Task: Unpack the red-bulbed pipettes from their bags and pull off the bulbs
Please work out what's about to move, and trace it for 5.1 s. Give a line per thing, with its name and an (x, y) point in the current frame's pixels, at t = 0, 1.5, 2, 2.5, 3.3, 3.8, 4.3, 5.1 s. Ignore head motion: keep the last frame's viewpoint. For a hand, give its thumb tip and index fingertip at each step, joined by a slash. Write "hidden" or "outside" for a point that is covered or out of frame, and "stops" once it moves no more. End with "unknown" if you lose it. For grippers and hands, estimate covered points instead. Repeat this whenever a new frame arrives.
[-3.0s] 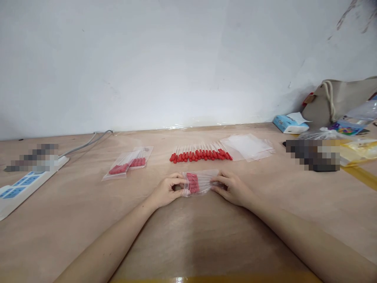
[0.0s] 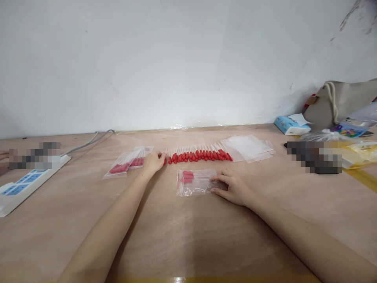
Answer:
bunch of red-bulbed pipettes: (196, 176) (193, 185) (165, 174) (164, 148) (167, 153) stops
left hand: (166, 153)/(163, 160) (186, 189)/(191, 181) (160, 174)/(162, 170) (164, 150)/(165, 147) (170, 159)/(167, 152) (172, 154)/(169, 151) (174, 171)/(176, 165) (164, 172)/(166, 161)
right hand: (213, 190)/(211, 181) (216, 187)/(209, 180) (215, 187)/(209, 180) (216, 187)/(209, 180) (215, 187)/(208, 180) (215, 187)/(208, 180) (214, 189)/(206, 178) (222, 172)/(220, 174)

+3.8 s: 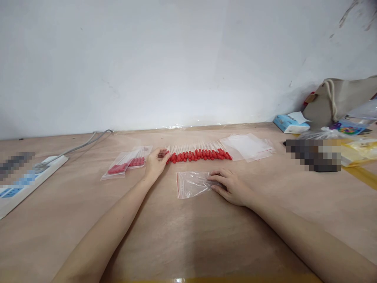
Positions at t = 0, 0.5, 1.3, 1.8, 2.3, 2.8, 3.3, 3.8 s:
clear zip bag: (196, 184) (194, 186) (202, 180) (242, 148) (248, 152) stops
clear zip bag: (119, 165) (119, 165) (119, 165) (122, 161) (156, 161) (198, 187) (199, 186) (202, 194)
left hand: (171, 154)/(168, 151) (173, 171)/(175, 165) (163, 173)/(165, 161) (127, 169)/(127, 165) (143, 154)/(141, 151) (191, 178)/(191, 176) (188, 185)/(187, 179) (194, 194)/(193, 185)
right hand: (214, 187)/(207, 180) (213, 189)/(205, 178) (221, 171)/(219, 173) (242, 155)/(245, 154) (229, 165)/(229, 159) (210, 186)/(206, 176) (206, 186)/(201, 179) (189, 184)/(181, 185)

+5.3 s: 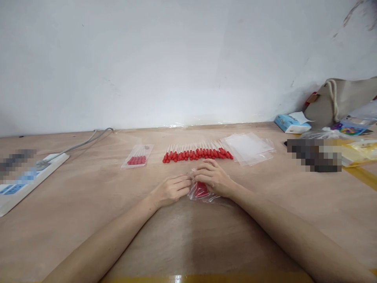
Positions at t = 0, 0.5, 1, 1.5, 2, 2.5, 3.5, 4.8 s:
clear zip bag: (207, 190) (206, 192) (204, 184) (206, 183) (206, 183) (204, 182) stops
pair of red-bulbed pipettes: hidden hidden (203, 177) (203, 175) (203, 175) (200, 176) (183, 175) (176, 152)
left hand: (186, 189)/(191, 193) (183, 188)/(189, 188) (190, 189)/(194, 184) (195, 188)/(195, 182) (193, 188)/(197, 184) (188, 188)/(192, 184) (177, 176)/(176, 170) (181, 152)/(180, 150)
right hand: (200, 178)/(196, 182) (203, 186)/(201, 183) (211, 188)/(212, 183) (211, 183)/(212, 179) stops

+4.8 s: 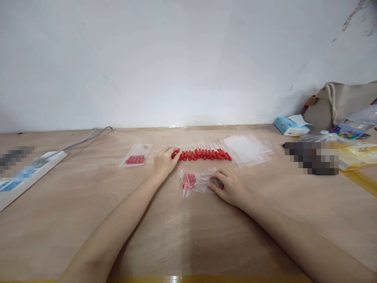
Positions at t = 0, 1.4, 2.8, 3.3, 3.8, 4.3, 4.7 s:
red-bulbed pipette: (195, 186) (195, 185) (178, 151) hidden hidden hidden hidden
red-bulbed pipette: (197, 181) (198, 181) (198, 182) (197, 183) (197, 184) (172, 173) (168, 144)
left hand: (180, 153)/(179, 151) (186, 188)/(190, 183) (187, 156)/(183, 151) (185, 187)/(187, 182) (186, 184)/(187, 183) (163, 168)/(163, 166) (165, 150)/(166, 148)

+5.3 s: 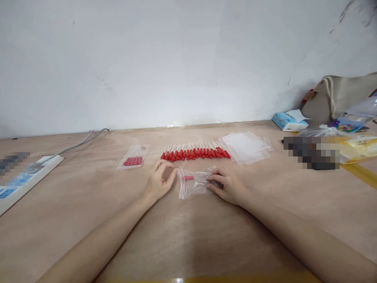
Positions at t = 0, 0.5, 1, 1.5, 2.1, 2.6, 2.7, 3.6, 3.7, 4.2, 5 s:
clear zip bag: (196, 183) (196, 184) (196, 182) (196, 183) (196, 185) (198, 187) (199, 184) (245, 148) stops
clear zip bag: (134, 157) (134, 157) (134, 157) (134, 157) (134, 157) (134, 157) (134, 157) (129, 151) (149, 157) (200, 185) (201, 181)
red-bulbed pipette: (196, 178) (196, 177) (176, 170) (167, 145) (165, 153) hidden hidden hidden hidden hidden hidden
left hand: (175, 170)/(175, 167) (187, 182)/(187, 177) (168, 167)/(167, 163) (167, 150)/(168, 147) (175, 178)/(180, 172) (172, 182)/(179, 173) (158, 168)/(159, 159) (126, 160)/(123, 149) (145, 168)/(145, 155) (194, 191)/(197, 176) (190, 179)/(182, 167)
right hand: (210, 185)/(207, 180) (210, 188)/(205, 182) (210, 187)/(205, 181) (210, 187)/(205, 181) (209, 187)/(203, 177) (211, 188)/(207, 186) (214, 183)/(211, 182) (233, 160)/(233, 158) (226, 168)/(223, 162) (208, 194)/(200, 180) (206, 187)/(199, 178)

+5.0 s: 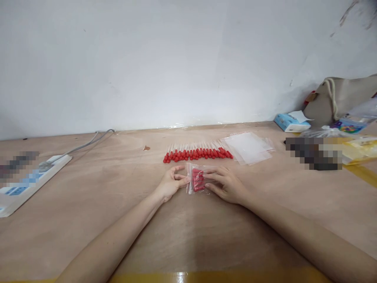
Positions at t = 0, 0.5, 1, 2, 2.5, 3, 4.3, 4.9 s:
left hand: (193, 178)/(185, 167) (195, 185)/(189, 170) (188, 184)/(193, 177) (193, 183)/(191, 186) (190, 186)/(193, 188) (190, 186)/(191, 189) (188, 179)/(193, 175) (192, 184)/(197, 179)
right hand: (208, 186)/(202, 177) (194, 182)/(189, 182) (199, 178)/(194, 179) (198, 180)/(197, 183) (196, 188)/(191, 184) (198, 184)/(195, 188) (215, 180)/(211, 172) (214, 179)/(212, 171)

